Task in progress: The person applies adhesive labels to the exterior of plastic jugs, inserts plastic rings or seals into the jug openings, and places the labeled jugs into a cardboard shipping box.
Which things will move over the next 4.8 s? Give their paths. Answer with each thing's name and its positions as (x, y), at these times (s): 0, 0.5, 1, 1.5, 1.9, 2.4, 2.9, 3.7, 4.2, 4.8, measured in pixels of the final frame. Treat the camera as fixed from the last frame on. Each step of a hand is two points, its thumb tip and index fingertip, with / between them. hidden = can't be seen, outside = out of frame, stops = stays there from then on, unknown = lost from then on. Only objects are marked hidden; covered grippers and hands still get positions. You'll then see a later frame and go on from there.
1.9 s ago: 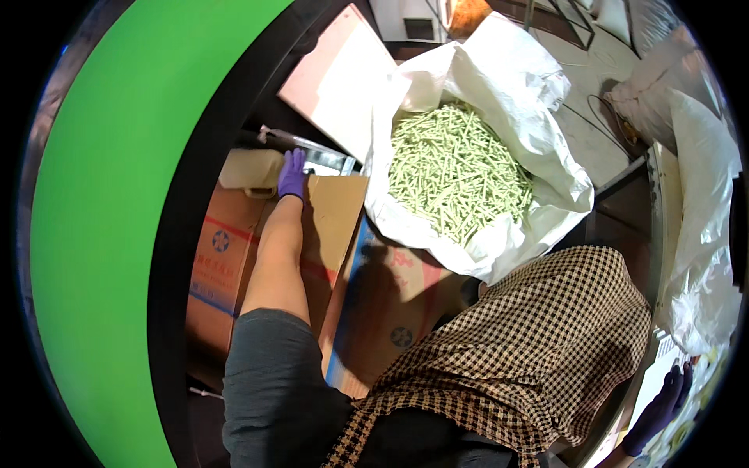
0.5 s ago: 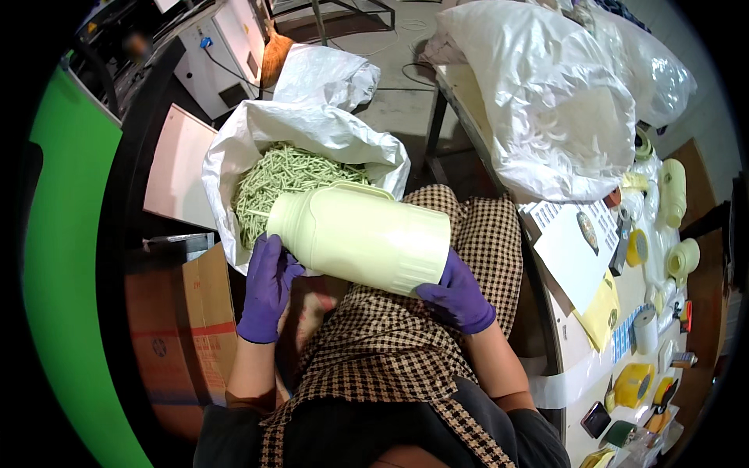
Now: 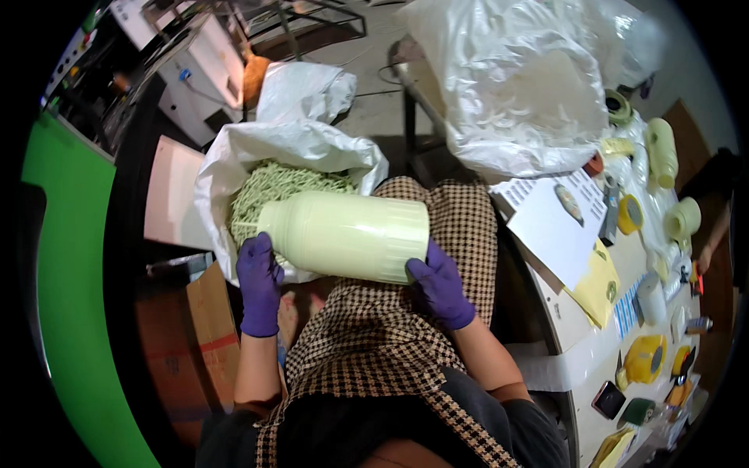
pale green plastic jug: (345, 236) (367, 229) (324, 217) (319, 265) (270, 280) (241, 237) (270, 274) (274, 267) (281, 251) (324, 244)
left hand: (259, 236)/(266, 251) (272, 248)/(276, 249) (218, 225)/(236, 197) (368, 308)/(341, 258) (376, 278)/(350, 239) (292, 256)/(244, 226) (346, 295)/(308, 249) (341, 290)/(306, 243) (348, 294)/(327, 243) (353, 289)/(328, 242)
right hand: (409, 262)/(401, 236) (428, 231)/(419, 236) (402, 233)/(397, 224) (365, 309)/(351, 285) (362, 298)/(352, 259) (501, 214)/(496, 190) (530, 104)/(525, 98) (373, 272)/(366, 262) (343, 286)/(331, 279) (336, 293)/(333, 281)

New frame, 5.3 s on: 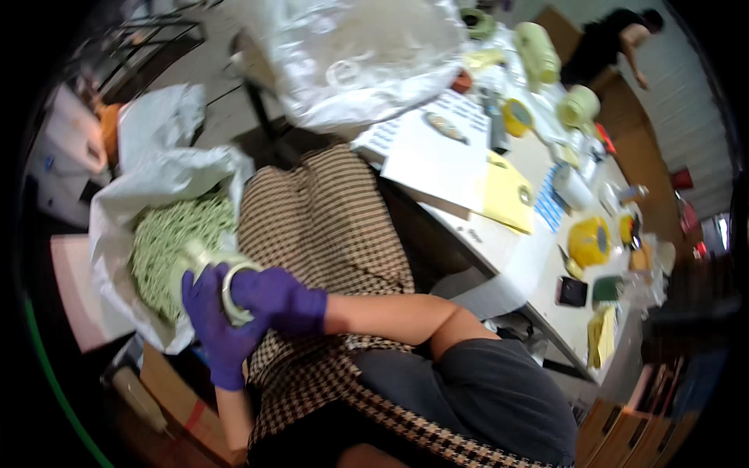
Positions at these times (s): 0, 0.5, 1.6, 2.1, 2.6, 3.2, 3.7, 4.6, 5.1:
pale green plastic jug: (213, 275) (213, 273) (282, 244) (292, 250) (281, 248) (311, 257) (319, 230) stops
small metal blade: (445, 126) (445, 126) (445, 126) (445, 126) (445, 126) (430, 122) (553, 193) (517, 203) (583, 201)
small blue and white label: hidden hidden hidden (303, 196) (272, 181) hidden hidden hidden hidden
green flower sticker: (524, 195) (524, 195) (524, 195) (524, 195) (524, 195) (524, 195) (524, 195) (510, 191) (470, 212)
left hand: (261, 303)/(214, 267) (255, 299)/(222, 263) (304, 319)/(332, 315) (289, 299)/(338, 312) (297, 326)/(327, 322) (286, 181)/(271, 165) (501, 254)/(518, 217) (490, 240)/(494, 209) (489, 237)/(495, 210)
right hand: (246, 314)/(237, 302) (272, 323)/(245, 311) (539, 217)/(542, 213) (316, 182)/(313, 180) (290, 175)/(308, 147) (434, 133)/(437, 121) (546, 201)/(551, 174) (512, 209)/(516, 202) (587, 184)/(585, 173)

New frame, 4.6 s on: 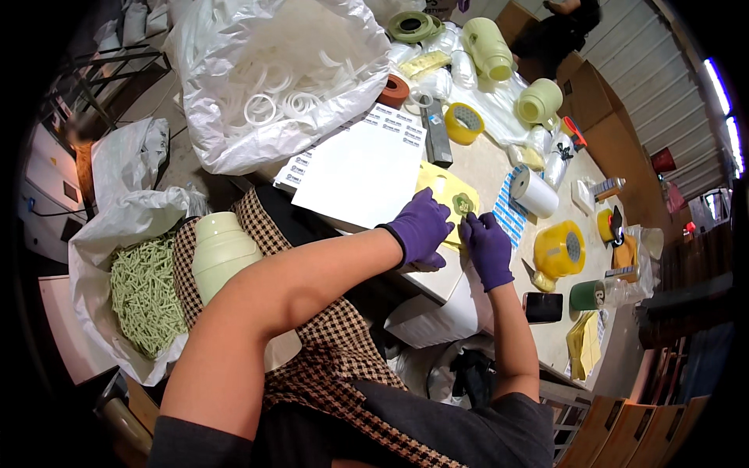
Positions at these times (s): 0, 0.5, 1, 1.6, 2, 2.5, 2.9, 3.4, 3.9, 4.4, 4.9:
pale green plastic jug: (232, 269) (232, 269) (232, 313) (202, 333) (206, 331) (207, 330) (165, 345) (166, 314) (119, 322) (250, 310) (247, 309)
small metal blade: (467, 219) (543, 209) hidden hidden hidden hidden (382, 189) (408, 189) (408, 189) (431, 172) (450, 170)
green flower sticker: (463, 205) (409, 235) (320, 284) (226, 335) (229, 330) (237, 325) (193, 357) hidden hidden hidden hidden
white label backing sheet: (360, 170) (360, 170) (360, 170) (360, 170) (360, 170) (360, 170) (360, 170) (360, 170) (360, 170) (360, 170) (379, 179)
left hand: (438, 263)/(442, 227) (436, 260)/(444, 229) (223, 222)/(220, 217) (162, 266)/(170, 271) (168, 262)/(175, 266) (168, 262)/(174, 259) (126, 364)/(117, 338) (216, 367)/(213, 354) (136, 353)/(114, 338) (238, 223)/(221, 211) (340, 220)/(356, 174)
right hand: (463, 225)/(468, 217) (548, 188)/(546, 175) (341, 314)/(333, 293) (265, 351)/(245, 337) (267, 348)/(248, 333) (278, 349)/(260, 324) (392, 190)/(390, 163) (268, 151)/(252, 140) (320, 257)/(305, 242) (433, 173)/(443, 160) (445, 173)/(445, 157)

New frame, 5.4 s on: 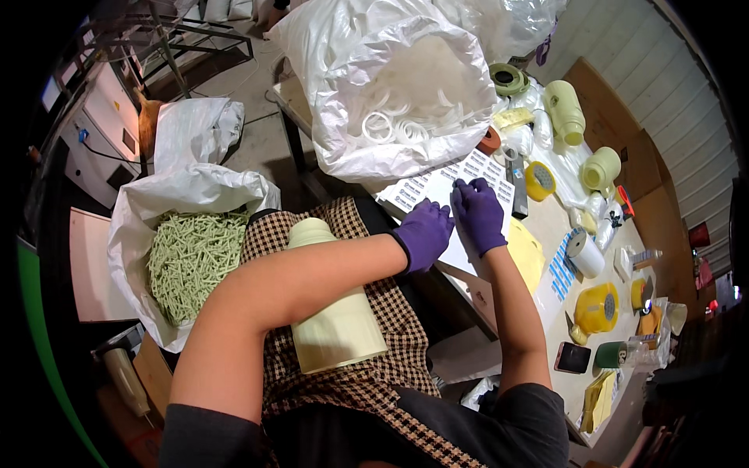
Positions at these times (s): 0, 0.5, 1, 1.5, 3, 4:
pale green plastic jug: (335, 316) (335, 316) (324, 310) (333, 305) (368, 316) (585, 172)
small metal blade: (459, 193) (420, 233) (350, 300) (362, 295) (512, 251) (512, 251)
small clear text label: hidden hidden (333, 297) (340, 289) (385, 329) hidden
left hand: (422, 260)/(447, 218) (339, 204)/(337, 184) (311, 233)/(323, 216) (326, 230)/(327, 221) (380, 321)/(390, 231) (295, 260)/(302, 245)
right hand: (456, 194)/(457, 186) (506, 190)/(506, 172) (360, 313)/(343, 295) (362, 310)/(350, 289) (438, 273)/(446, 230) (384, 256)/(381, 241)

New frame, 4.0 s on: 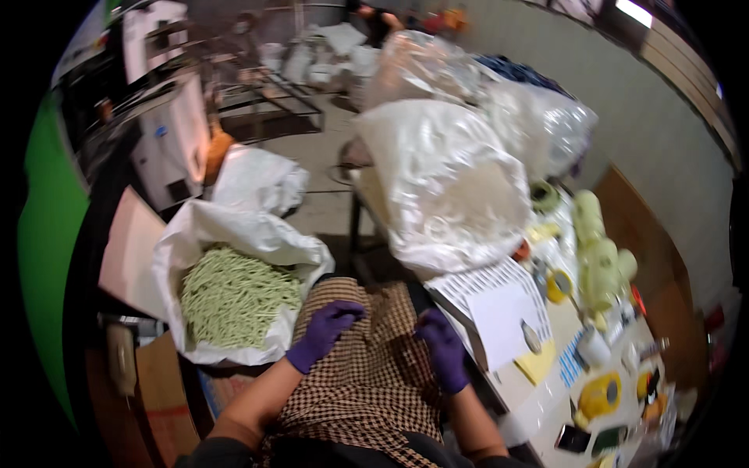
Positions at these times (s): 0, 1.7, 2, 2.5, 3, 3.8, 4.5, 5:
pale green plastic jug: (122, 358) (122, 358) (122, 358) (122, 358) (125, 359) (246, 335) (257, 322) (296, 285)
left hand: (350, 318)/(358, 308) (349, 312)/(358, 305) (348, 306)/(355, 296) (154, 373)/(157, 373) (127, 383)/(134, 395) (207, 365)/(200, 348) (170, 358)/(170, 345) (136, 376)/(142, 378)
right hand: (424, 330)/(424, 319) (342, 367)/(335, 361) (349, 363)/(343, 359) (358, 364)/(354, 362) (358, 360)/(360, 362) (362, 347)/(355, 334) (311, 336)/(302, 324) (351, 308)/(330, 300)

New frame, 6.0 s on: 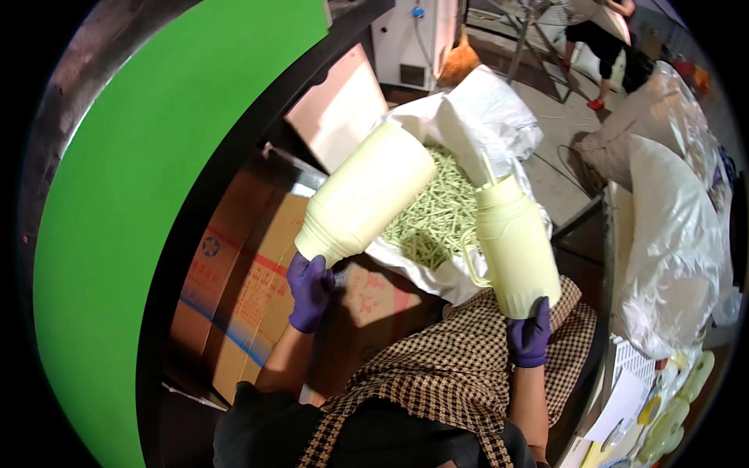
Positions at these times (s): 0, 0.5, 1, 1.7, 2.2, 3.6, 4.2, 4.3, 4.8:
pale green plastic jug: (516, 248) (528, 253) (537, 273) (540, 261) (570, 260) (518, 314) (510, 185) (507, 169) (506, 300)
pale green plastic jug: (366, 193) (385, 175) (433, 231) (488, 327) (474, 247) (460, 247) stops
left hand: (317, 255)/(323, 244) (311, 214)/(334, 194) (318, 208)/(347, 191) (424, 251)/(416, 243) (467, 286)/(473, 231) (492, 338)/(537, 322) (505, 208)/(484, 133) (499, 191)/(471, 105) (486, 330)/(490, 255)
right hand: (546, 299)/(535, 281) (546, 300)/(538, 278) (537, 302)/(535, 281) (528, 312)/(537, 288) (550, 322)/(587, 314) (498, 336)/(500, 329) (621, 312)/(625, 301) (645, 305)/(649, 303) (635, 310)/(638, 309)

